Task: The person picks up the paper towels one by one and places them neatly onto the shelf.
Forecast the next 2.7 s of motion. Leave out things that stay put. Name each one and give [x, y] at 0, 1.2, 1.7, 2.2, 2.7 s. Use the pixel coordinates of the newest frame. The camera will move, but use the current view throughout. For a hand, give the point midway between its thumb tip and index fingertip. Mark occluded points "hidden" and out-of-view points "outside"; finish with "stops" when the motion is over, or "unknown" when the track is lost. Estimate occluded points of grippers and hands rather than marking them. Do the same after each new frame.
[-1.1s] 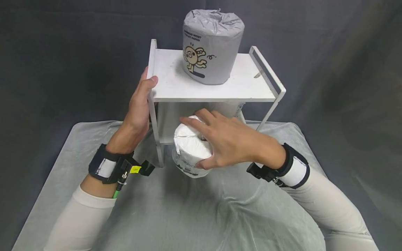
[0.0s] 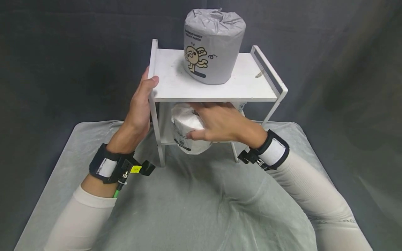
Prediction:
wrapped paper roll: [192, 130] [186, 117] [185, 114] [184, 113] hidden
right hand: [186, 117] [179, 102] [176, 100] [174, 98] unknown

